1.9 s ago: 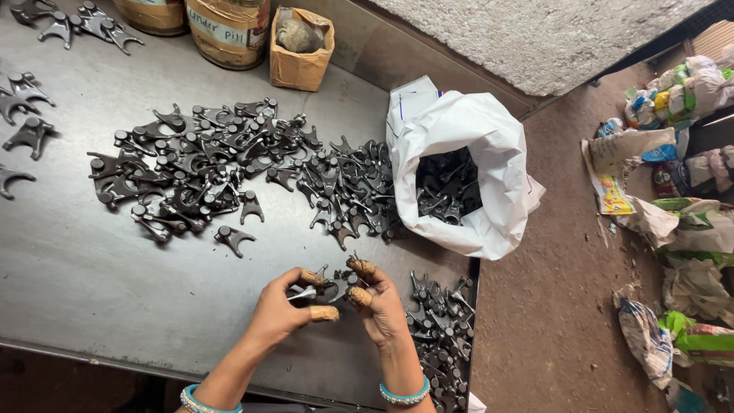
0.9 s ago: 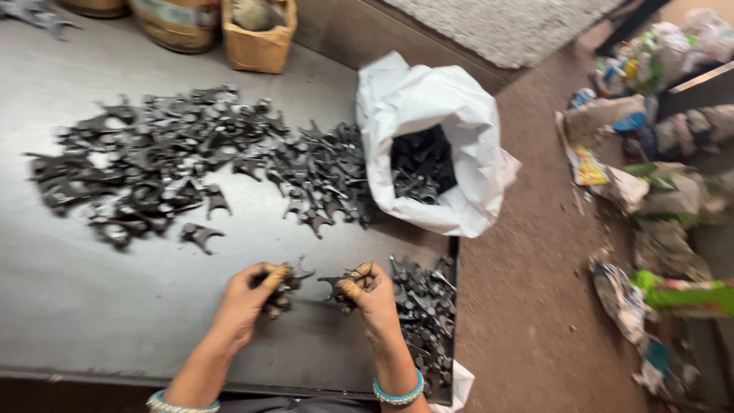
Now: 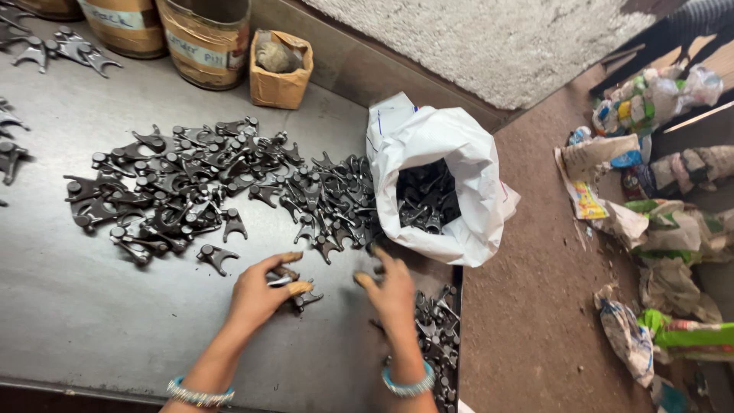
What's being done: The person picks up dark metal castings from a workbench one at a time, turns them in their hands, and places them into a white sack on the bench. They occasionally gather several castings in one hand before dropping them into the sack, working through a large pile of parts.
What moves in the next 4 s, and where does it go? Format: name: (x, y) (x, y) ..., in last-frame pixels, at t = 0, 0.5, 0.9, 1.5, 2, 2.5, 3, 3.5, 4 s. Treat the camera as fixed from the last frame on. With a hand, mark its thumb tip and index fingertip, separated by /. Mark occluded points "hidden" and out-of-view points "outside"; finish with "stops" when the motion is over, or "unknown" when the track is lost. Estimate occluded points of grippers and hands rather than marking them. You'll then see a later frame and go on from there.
handful of dark metal castings: (279, 279) (293, 289) (296, 298) (299, 323) stops
dark forked metal casting: hidden (354, 284) (353, 302) hidden hidden hidden hidden hidden hidden
dark forked metal casting: (327, 247) (327, 247) (327, 247) (327, 247) (345, 273) (352, 291) (356, 291) (359, 292) (350, 294)
left hand: (308, 288)/(296, 256) (324, 285)/(319, 235) (321, 290)/(315, 254) (292, 296)/(308, 298) (301, 315)/(306, 307) (299, 307)/(307, 301) stops
right hand: (357, 275)/(378, 249) (350, 296)/(366, 284) (353, 317)/(368, 304) (340, 293)/(343, 280) (360, 281)/(366, 258) (370, 299)/(370, 274) (374, 302)/(375, 277) (376, 301)/(379, 279) (368, 303)/(369, 279)

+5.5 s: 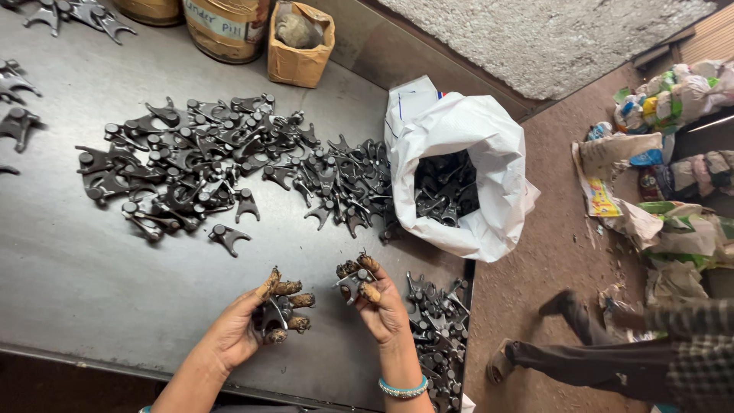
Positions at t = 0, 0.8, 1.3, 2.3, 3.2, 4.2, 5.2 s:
handful of dark metal castings: (273, 314) (276, 288) (265, 286) (286, 316) (289, 312) (279, 308) (298, 316)
cluster of dark metal castings: (344, 189) (346, 184) (324, 256) stops
dark forked metal casting: hidden hidden hidden hidden (346, 311) (355, 308) (369, 299)
left hand: (266, 284)/(289, 286) (264, 261)/(289, 259) (249, 259)/(273, 257) (276, 290)/(295, 286) (268, 287)/(293, 287) (257, 286)/(278, 285) (279, 292)/(302, 289)
right hand: (366, 288)/(364, 261) (325, 184)/(337, 156) (325, 258)/(323, 240) (364, 311)/(359, 285) (338, 316)/(345, 293) (351, 319)/(369, 306) (381, 304)/(370, 300)

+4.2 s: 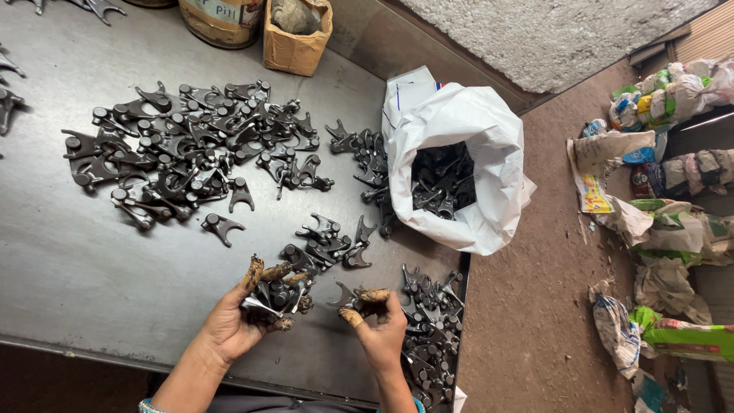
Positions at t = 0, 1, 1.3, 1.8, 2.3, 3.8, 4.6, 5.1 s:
handful of dark metal castings: (273, 299) (292, 307) (312, 321) (279, 306) (284, 312) hidden hidden hidden
dark forked metal casting: (350, 301) (364, 291) hidden hidden hidden hidden hidden hidden
dark forked metal casting: hidden (355, 258) (353, 262) (346, 288) (358, 291) hidden hidden hidden
small heap of dark metal castings: (362, 155) (362, 155) (362, 155) (362, 155) (362, 155) (372, 164) (316, 248) (324, 235)
left hand: (251, 276)/(272, 276) (273, 283)/(296, 281) (296, 298)/(315, 294) (256, 283)/(276, 281) (262, 290)/(280, 286) (380, 184)/(382, 135) (291, 247)/(291, 232) (286, 311)/(266, 259)
right hand: (346, 311)/(364, 298) (376, 297)/(365, 292) (347, 273)/(362, 256) (343, 300)/(362, 294) (355, 303)/(375, 294) (352, 226)/(394, 215) (353, 289)/(357, 265) (347, 314)/(357, 293)

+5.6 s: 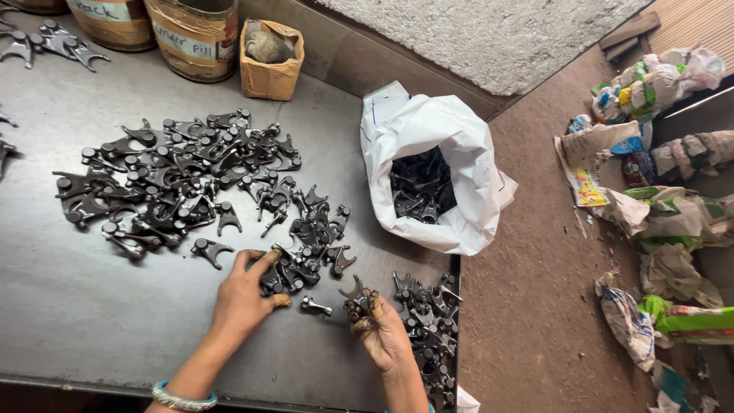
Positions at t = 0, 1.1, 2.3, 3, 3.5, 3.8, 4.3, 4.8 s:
dark forked metal casting: (315, 306) (312, 334) hidden hidden hidden hidden hidden hidden
bunch of dark forked castings: (273, 281) (258, 320) (283, 332) (243, 310) (252, 312) (263, 317) (283, 342) (275, 332)
dark forked metal casting: hidden hidden (332, 304) (316, 317) (322, 326) (347, 315) hidden hidden
dark forked metal casting: hidden hidden hidden (316, 295) (316, 295) (316, 295) (316, 302) (343, 298)
left hand: (288, 298)/(275, 252) (254, 296)/(269, 294) (287, 303)/(301, 299) (266, 304)/(252, 267) (273, 311)/(260, 278) (281, 311)/(275, 294) (272, 311)/(289, 315) (265, 304)/(284, 304)
right hand: (373, 299)/(365, 295) (298, 346)/(307, 324) (341, 302)/(344, 284) (338, 328)/(330, 314) (319, 341)/(330, 317) (361, 313)/(351, 309) (320, 320)/(324, 294) (354, 308)/(350, 299)

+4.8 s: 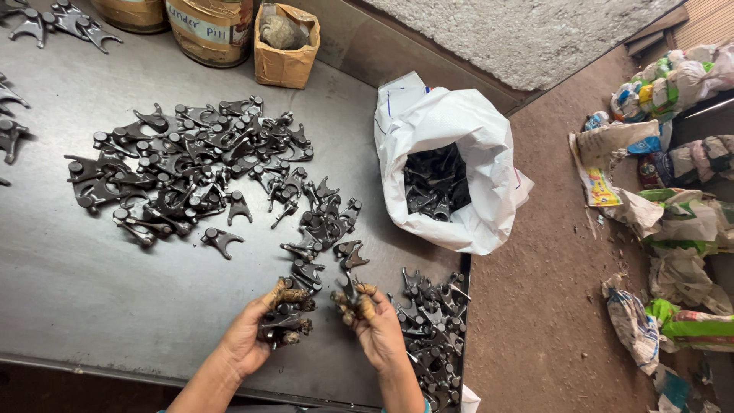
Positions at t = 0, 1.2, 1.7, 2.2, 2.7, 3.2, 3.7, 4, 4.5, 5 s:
bunch of dark forked castings: (282, 321) (303, 279) (316, 311) (298, 315) (413, 209) hidden hidden hidden hidden hidden
few dark forked castings: hidden hidden hidden hidden hidden hidden (299, 270) (306, 265) (286, 279) (300, 286)
dark forked metal casting: hidden hidden hidden hidden hidden hidden hidden hidden (331, 258) (363, 261)
left hand: (273, 293)/(292, 293) (289, 247)/(311, 242) (303, 289)/(327, 279) (288, 289)/(305, 291) (388, 178)/(409, 182) (307, 246)/(300, 212) (308, 283)/(302, 257) (321, 263)/(312, 251) (292, 265)/(297, 261) (305, 269)/(309, 266)
right hand: (362, 300)/(357, 291) (355, 232)/(360, 227) (361, 280)/(356, 280) (344, 253)/(356, 237) (439, 213)/(448, 202) (342, 241)/(336, 209) (354, 272)/(361, 253) (363, 270)/(363, 253) (339, 268)/(333, 249) (381, 261)/(368, 252)

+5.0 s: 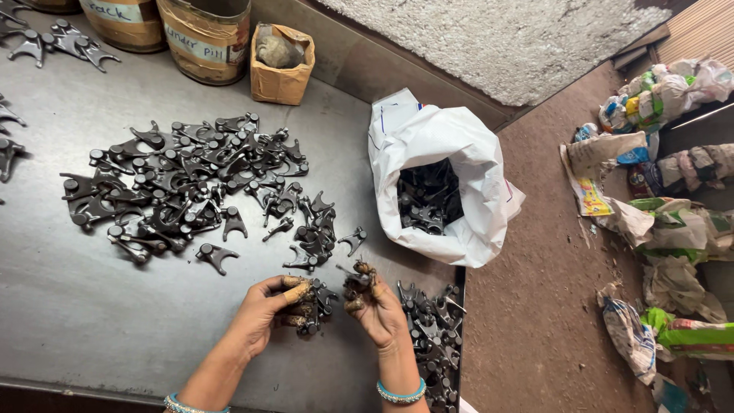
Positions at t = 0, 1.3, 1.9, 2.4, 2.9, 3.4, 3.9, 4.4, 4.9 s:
few dark forked castings: (294, 305) (282, 315) (276, 318) (272, 316) (270, 318) (268, 322) (270, 322) (291, 320) (298, 310)
dark forked metal casting: (357, 279) (357, 319) (359, 322) (370, 310) (400, 306) hidden hidden hidden hidden
dark forked metal casting: hidden (333, 298) (333, 298) (333, 298) (333, 298) (333, 298) (350, 306) (356, 293) (298, 295)
left hand: (298, 288)/(303, 284) (282, 288)/(291, 283) (279, 289)/(288, 283) (275, 291)/(284, 283) (273, 294)/(282, 286) (271, 295)/(279, 287) (274, 294)/(283, 287) (291, 293)/(299, 287) (283, 275)/(301, 276)
right hand: (375, 279)/(363, 269) (367, 285)/(379, 274) (363, 335)/(377, 306) (369, 317)/(386, 306) (394, 314)/(411, 305) (342, 305)/(354, 286) (356, 324)/(365, 298) (363, 298)/(365, 291) (340, 295)/(339, 288)

